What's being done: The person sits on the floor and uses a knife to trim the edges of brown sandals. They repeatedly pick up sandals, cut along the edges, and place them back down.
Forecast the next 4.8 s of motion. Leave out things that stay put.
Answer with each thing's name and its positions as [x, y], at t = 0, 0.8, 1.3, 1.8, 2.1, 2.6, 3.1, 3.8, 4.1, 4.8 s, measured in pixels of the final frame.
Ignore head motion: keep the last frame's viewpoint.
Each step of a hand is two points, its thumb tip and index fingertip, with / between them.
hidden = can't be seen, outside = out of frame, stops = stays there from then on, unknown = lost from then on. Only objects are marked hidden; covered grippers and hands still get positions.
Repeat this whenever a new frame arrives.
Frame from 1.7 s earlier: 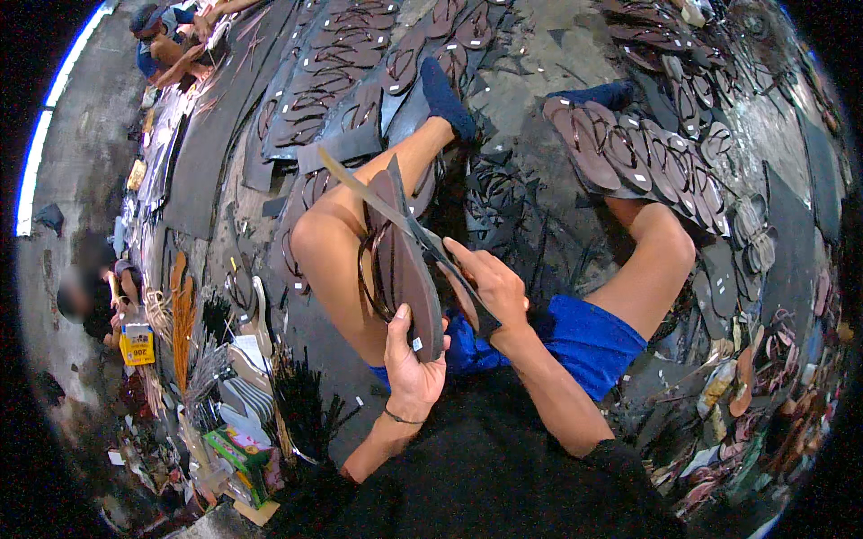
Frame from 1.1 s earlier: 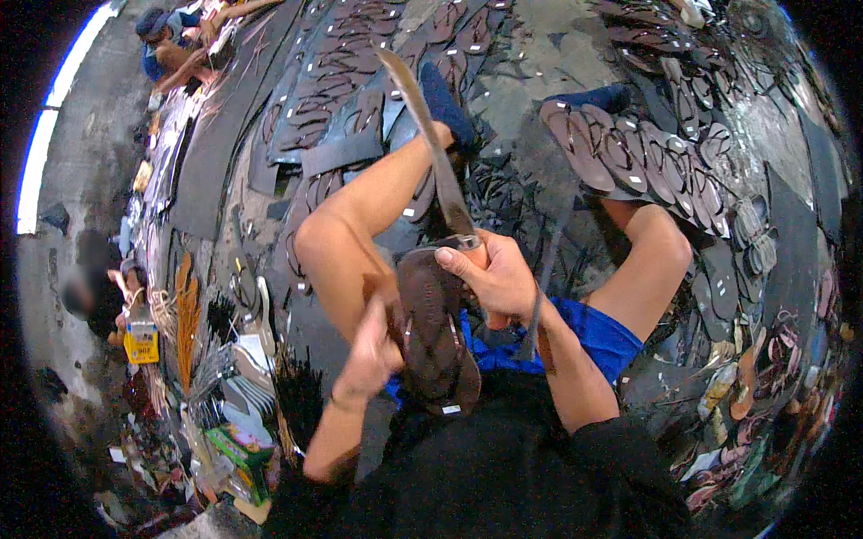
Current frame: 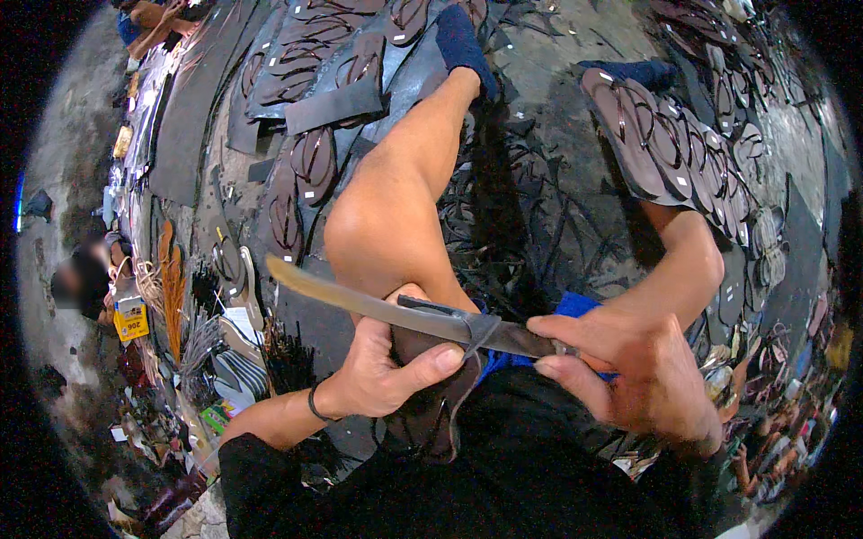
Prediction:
long knife with orange handle: [445, 323] [635, 215] [567, 374] [564, 260] [536, 319] [473, 314] [725, 228] [584, 199] [578, 202] [565, 99]
brown sandal: [431, 377] [480, 390] [481, 387] [421, 231] [421, 239] [414, 280] [708, 38] hidden hidden hidden
brown sandal: [620, 135] [620, 135] [620, 135] [620, 135] [620, 135] [620, 135] [620, 135] [566, 120] [576, 152] [551, 159]
left hand: [456, 351]/[452, 325] [509, 417]/[488, 340] [514, 394]/[509, 346] [456, 243]/[462, 223] [441, 247]/[460, 225] [454, 322]/[455, 298] [581, 134]/[581, 148] [555, 128]/[557, 139] [566, 157]/[571, 163] [554, 193]/[562, 184]
right hand: [548, 370]/[550, 329] [566, 367]/[557, 303] [517, 396]/[534, 363] [587, 349]/[598, 324] [562, 380]/[575, 360] [521, 359]/[528, 337] [700, 251]/[683, 213] [571, 264]/[580, 266] [569, 230]/[580, 228] [554, 139]/[561, 144]

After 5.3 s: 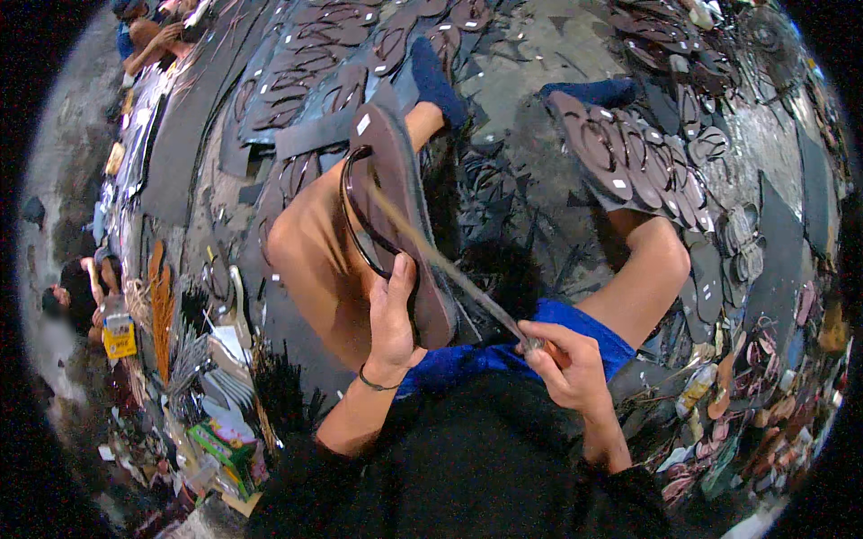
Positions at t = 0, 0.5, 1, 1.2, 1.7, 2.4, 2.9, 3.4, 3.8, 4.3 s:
long knife with orange handle: [479, 296] [416, 261] [452, 188] [481, 249] [432, 335] [430, 179] [512, 176] [509, 316] [435, 300] [459, 263]
brown sandal: [401, 226] [392, 265] [434, 339] [403, 325] [380, 368] [353, 295] [421, 214] [421, 280] [407, 324] [379, 347]
left hand: [388, 255]/[420, 257] [389, 296]/[414, 295] [446, 397]/[438, 346] [368, 262]/[369, 240] [338, 287]/[341, 266] [395, 234]/[358, 162] [412, 201]/[448, 178] [436, 280]/[450, 263] [435, 361]/[431, 328] [335, 271]/[349, 251]
right hand: [530, 352]/[526, 327] [466, 318]/[473, 286] [450, 271]/[465, 269] [494, 276]/[491, 239] [486, 377]/[493, 351] [508, 283]/[468, 228] [535, 288]/[544, 242] [544, 371]/[554, 349] [481, 339]/[478, 316] [501, 338]/[509, 303]

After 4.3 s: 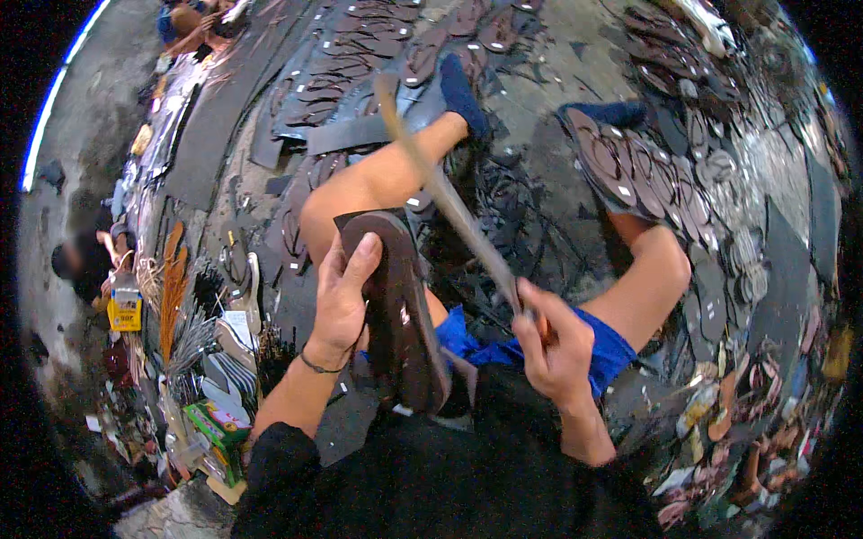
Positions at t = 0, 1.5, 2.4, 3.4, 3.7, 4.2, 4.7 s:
long knife with orange handle: [479, 245] [449, 184] [468, 299] [634, 178] [674, 217] [657, 217] [648, 221]
brown sandal: [398, 313] [385, 261] [417, 254] [556, 131] [728, 101] [705, 126] [705, 126]
left hand: [368, 235]/[381, 223] [454, 397]/[475, 375] [431, 279]/[450, 274] [484, 182]/[510, 195] [564, 99]/[558, 126] [578, 117]/[566, 137] [579, 127]/[575, 148]
right hand: [511, 319]/[521, 286] [514, 292]/[497, 249] [511, 353]/[522, 328] [599, 214]/[592, 215] [644, 230]/[645, 218] [628, 228]/[628, 223] [620, 229]/[626, 227]

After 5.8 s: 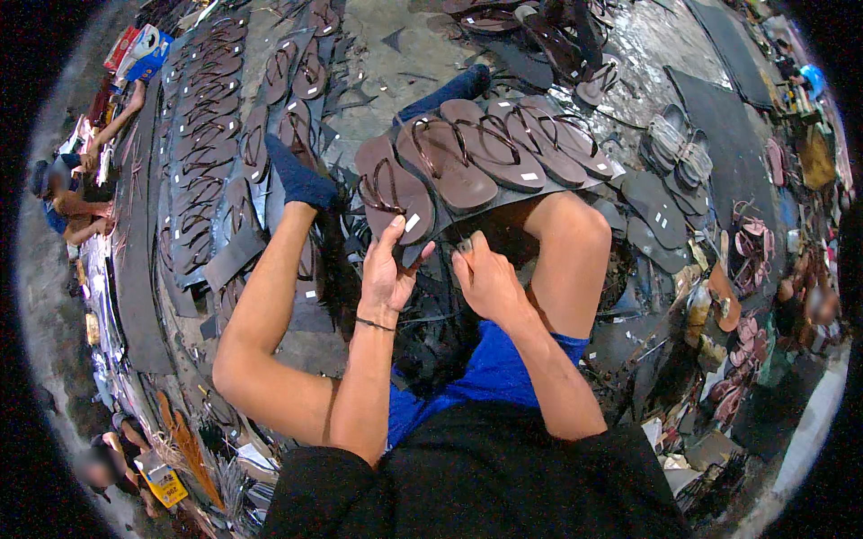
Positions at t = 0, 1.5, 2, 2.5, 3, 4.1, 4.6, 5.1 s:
long knife with orange handle: [452, 229] [411, 427] [328, 401] [303, 301] [384, 317] [378, 403] [291, 317] [363, 300]
brown sandal: [394, 191] [334, 477] [354, 463] [274, 450] [272, 380] [325, 407] [343, 419] [300, 454]
left hand: [395, 220]/[405, 215] [270, 417]/[274, 401] [350, 422]/[339, 398] [364, 499]/[358, 466] [297, 340]/[311, 313] [336, 427]/[351, 404] [359, 442]/[365, 421] [271, 380]/[277, 365]
right hand: [456, 258]/[471, 254] [469, 445]/[460, 428] [395, 414]/[389, 394] [385, 367]/[358, 334] [439, 375]/[446, 346] [442, 429]/[430, 408] [307, 314]/[312, 308] [419, 361]/[411, 334]

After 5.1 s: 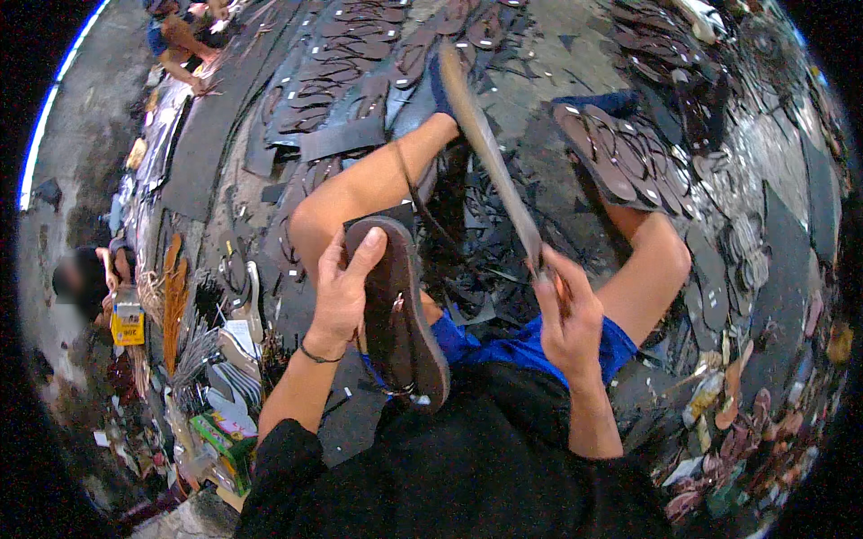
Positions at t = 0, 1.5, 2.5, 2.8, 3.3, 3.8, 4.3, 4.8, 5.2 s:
long knife with orange handle: [515, 209] [446, 191] [471, 328] [449, 315] [412, 252] [428, 115] [673, 240] [611, 258] [567, 246]
brown sandal: [396, 313] [385, 252] [391, 275] [395, 283] [396, 288] [408, 293] [543, 83] [634, 66] [634, 71]
brown sandal: [593, 152] [593, 152] [593, 152] [593, 152] [593, 152] [593, 152] [593, 152] [540, 140] [525, 135]
rubber sheet with attached brown sandals: [647, 164] [647, 164] [647, 164] [647, 164] [647, 164] [647, 164] [647, 164] [633, 164] [629, 164]
left hand: [382, 235]/[388, 228] [439, 364]/[434, 321] [404, 283]/[429, 279] [397, 295]/[424, 286] [395, 298]/[425, 301] [407, 308]/[432, 310] [549, 109]/[555, 113] [553, 154]/[556, 158] [539, 137]/[520, 152]
right hand: [535, 285]/[539, 259] [515, 272]/[494, 229] [504, 373]/[513, 352] [487, 360]/[494, 336] [451, 294]/[457, 273] [439, 160]/[423, 181] [651, 275]/[618, 264] [591, 299]/[594, 284] [557, 290]/[564, 287]

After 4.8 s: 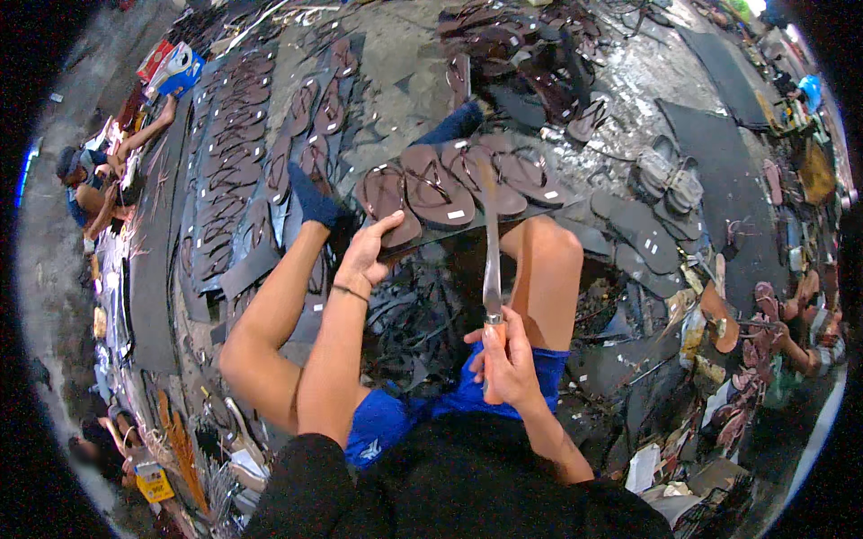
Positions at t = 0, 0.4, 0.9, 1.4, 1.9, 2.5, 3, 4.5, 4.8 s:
long knife with orange handle: [492, 283] [449, 291] [434, 256] [405, 228] [377, 201] [568, 239] [596, 234] [574, 315] [395, 387]
brown sandal: [388, 206] [384, 202] [393, 222] [408, 228] [348, 271] [353, 276] [345, 283] [327, 303] [298, 336]
left hand: [403, 214]/[410, 214] [392, 200]/[389, 219] [400, 219]/[410, 227] [412, 222]/[429, 229] [350, 282]/[366, 284] [356, 290]/[363, 290] [345, 291]/[360, 291] [328, 315]/[345, 311] [293, 364]/[320, 355]
right hand: [486, 331]/[490, 313] [456, 335]/[465, 327] [439, 287]/[452, 286] [441, 272]/[444, 261] [392, 212]/[390, 217] [566, 252]/[564, 256] [585, 259]/[599, 246] [566, 350]/[563, 327] [463, 417]/[448, 395]

